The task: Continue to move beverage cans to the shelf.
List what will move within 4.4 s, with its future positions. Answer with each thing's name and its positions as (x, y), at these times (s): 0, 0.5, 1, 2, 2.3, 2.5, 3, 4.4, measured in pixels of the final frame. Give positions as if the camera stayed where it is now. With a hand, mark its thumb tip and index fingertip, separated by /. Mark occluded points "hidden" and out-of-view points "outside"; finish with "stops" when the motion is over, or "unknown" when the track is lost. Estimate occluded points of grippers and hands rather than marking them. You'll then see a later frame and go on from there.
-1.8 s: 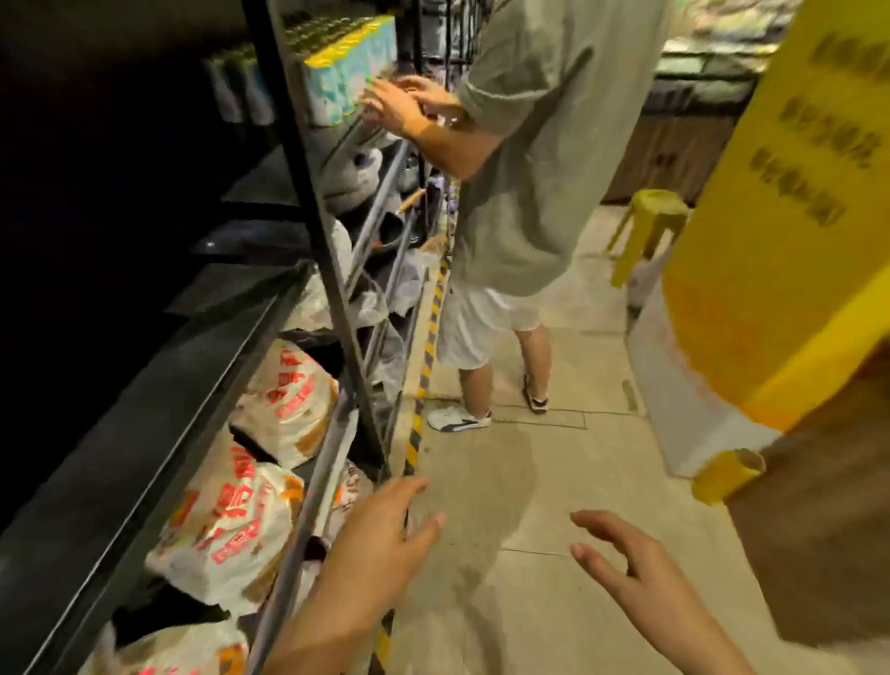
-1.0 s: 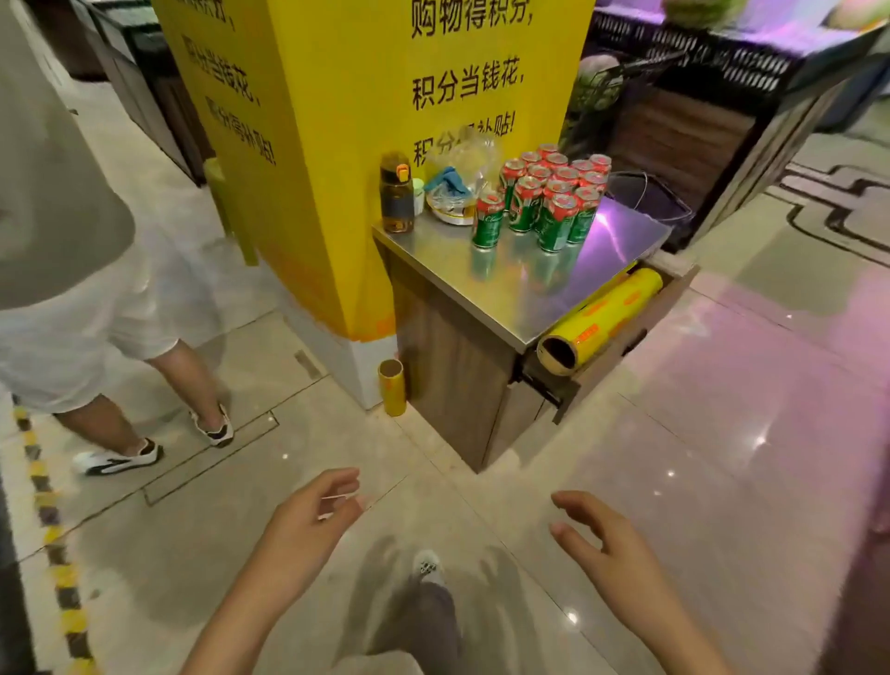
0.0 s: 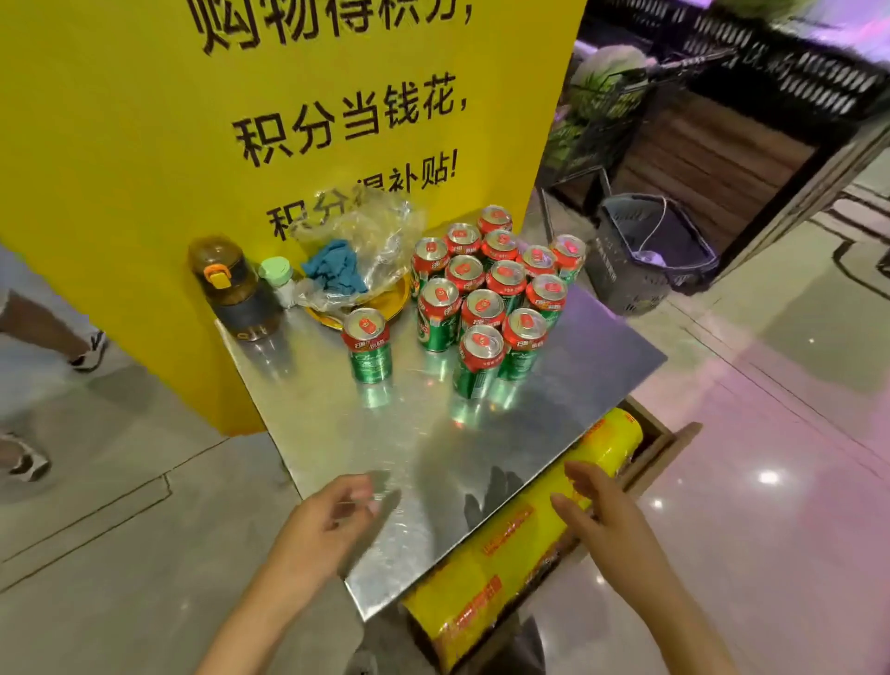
short green and red Tsingtao can: (521, 344) (522, 340) (523, 341) outside hidden hidden hidden hidden
left hand: (375, 507)/(385, 494) (499, 377)/(470, 346) (510, 366)/(474, 334) unknown
right hand: (549, 495)/(556, 460) (522, 369)/(525, 328) (520, 368)/(520, 327) outside unknown

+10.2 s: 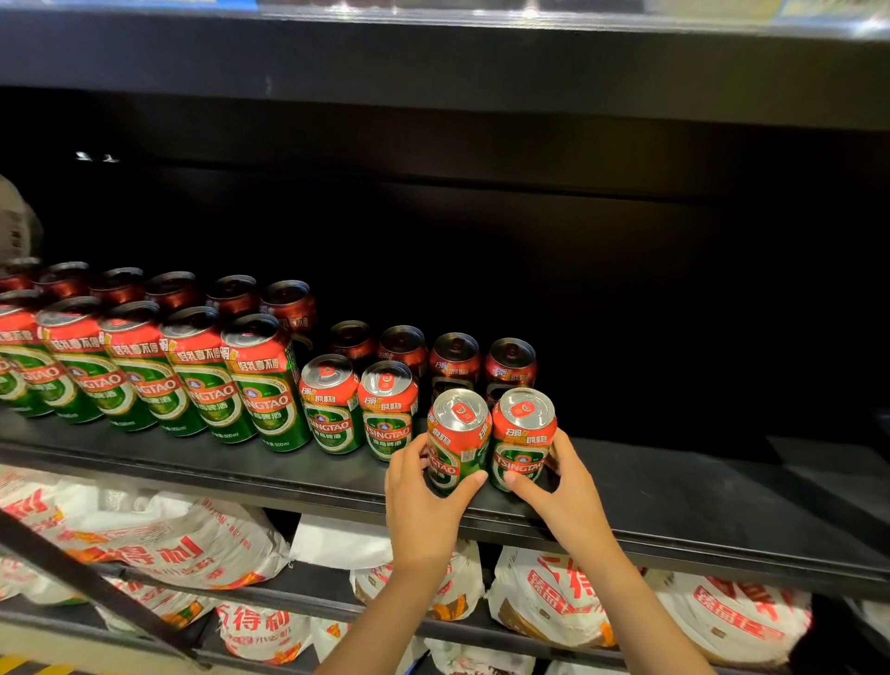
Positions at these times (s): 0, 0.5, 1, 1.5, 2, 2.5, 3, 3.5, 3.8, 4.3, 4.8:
short green and red Tsingtao can: (456, 441) (457, 439) (456, 435) (454, 432) (453, 427) (453, 421) (451, 418) (439, 424) (439, 424) hidden hidden
short green and red Tsingtao can: (521, 438) (522, 439) (522, 439) (517, 435) (515, 430) (514, 427) (513, 426) (499, 431) (499, 431) hidden hidden
left hand: (482, 470)/(432, 432) (475, 478)/(432, 431) (487, 461)/(434, 432) (470, 466)/(420, 430) (468, 462)/(420, 431) (467, 456)/(422, 429) (464, 450)/(426, 433) (447, 503)/(429, 453) outside/(566, 665) unknown
right hand: (502, 474)/(530, 422) (499, 475)/(529, 422) (501, 475)/(524, 427) (497, 475)/(530, 422) (491, 469)/(523, 420) (490, 465)/(525, 417) (488, 460)/(520, 417) (562, 575)/(581, 534) outside unknown

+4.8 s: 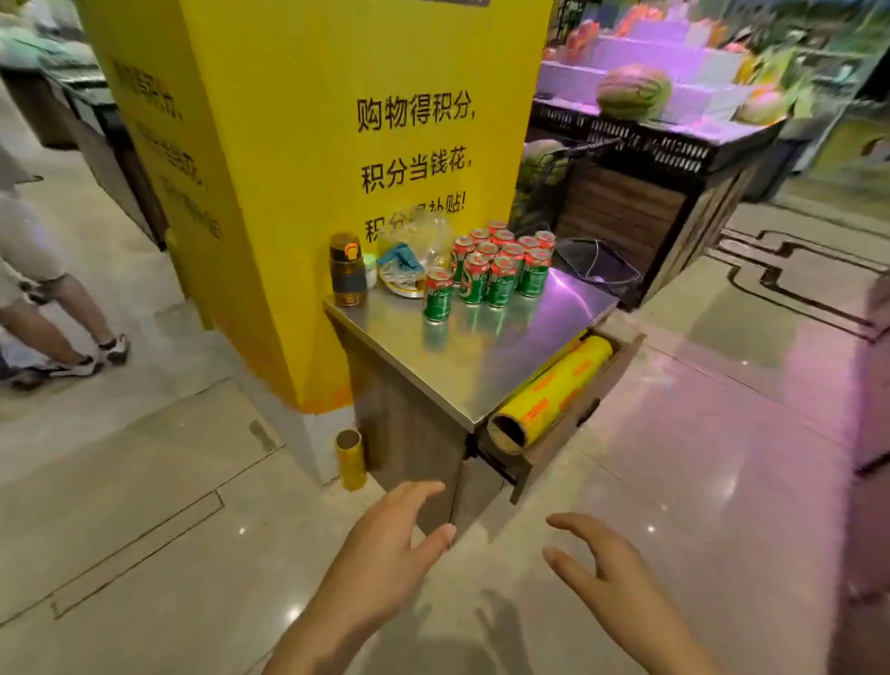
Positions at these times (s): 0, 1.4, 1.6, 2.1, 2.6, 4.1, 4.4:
short green and red Tsingtao can: (437, 295) (441, 283) (440, 285) (442, 301) (399, 360) hidden hidden
short green and red Tsingtao can: (501, 281) (515, 224) (515, 224) (521, 230) (480, 263) hidden hidden
left hand: (457, 514)/(450, 467) (465, 289)/(437, 273) (462, 285)/(435, 270) (459, 296)/(432, 285) (418, 349)/(375, 346) unknown
right hand: (538, 544)/(536, 513) (498, 275)/(508, 258) (494, 277)/(501, 260) (498, 284)/(501, 272) (456, 325)/(442, 300) unknown

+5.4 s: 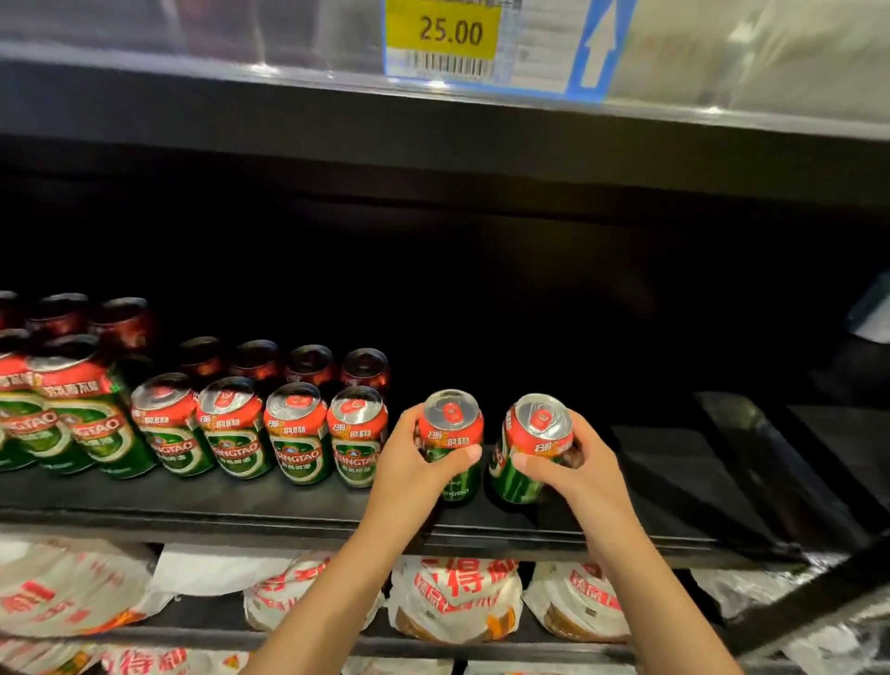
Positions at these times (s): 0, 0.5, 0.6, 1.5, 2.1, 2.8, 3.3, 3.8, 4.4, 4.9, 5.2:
short green and red Tsingtao can: (451, 445) (440, 405) (439, 401) (441, 394) (440, 396) (443, 399) (442, 399) (439, 398) (436, 398) (426, 397) (423, 397)
short green and red Tsingtao can: (530, 448) (509, 404) (509, 401) (500, 393) (502, 398) (502, 399) (501, 400) (498, 400) (492, 397) (483, 398) (481, 398)
left hand: (478, 454)/(450, 408) (469, 406)/(441, 389) (466, 401)/(436, 381) (456, 419)/(439, 404) (459, 416)/(437, 407) (458, 419)/(442, 415) (461, 421)/(436, 411) (465, 418)/(430, 411) (452, 426)/(425, 430) (441, 426)/(415, 420) (439, 426)/(411, 421)
right hand: (505, 464)/(532, 410) (491, 417)/(515, 376) (493, 416)/(514, 374) (477, 430)/(512, 384) (477, 431)/(513, 396) (478, 434)/(512, 395) (476, 433)/(511, 396) (475, 433)/(504, 397) (477, 430)/(501, 391) (471, 435)/(492, 393) (468, 436)/(491, 392)

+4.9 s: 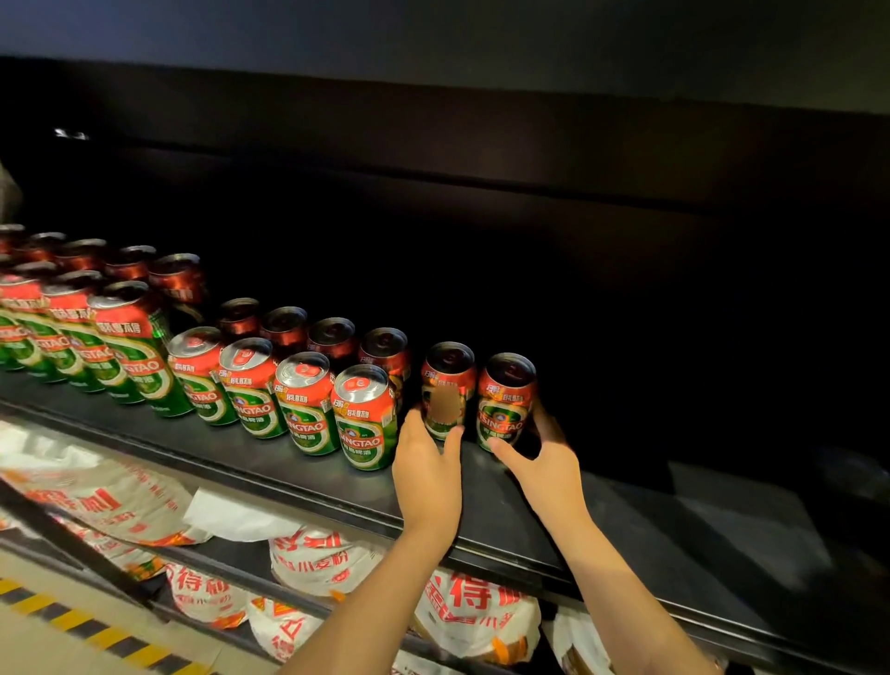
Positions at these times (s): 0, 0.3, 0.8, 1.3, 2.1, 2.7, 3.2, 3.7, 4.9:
left hand: (456, 423)/(431, 412) (453, 422)/(426, 412) (451, 423)/(430, 428) (448, 422)/(427, 425) (455, 466)/(428, 421) outside unknown
right hand: (488, 440)/(523, 397) (485, 440)/(521, 396) (481, 439)/(517, 398) (480, 437)/(519, 394) (491, 461)/(531, 424) outside unknown

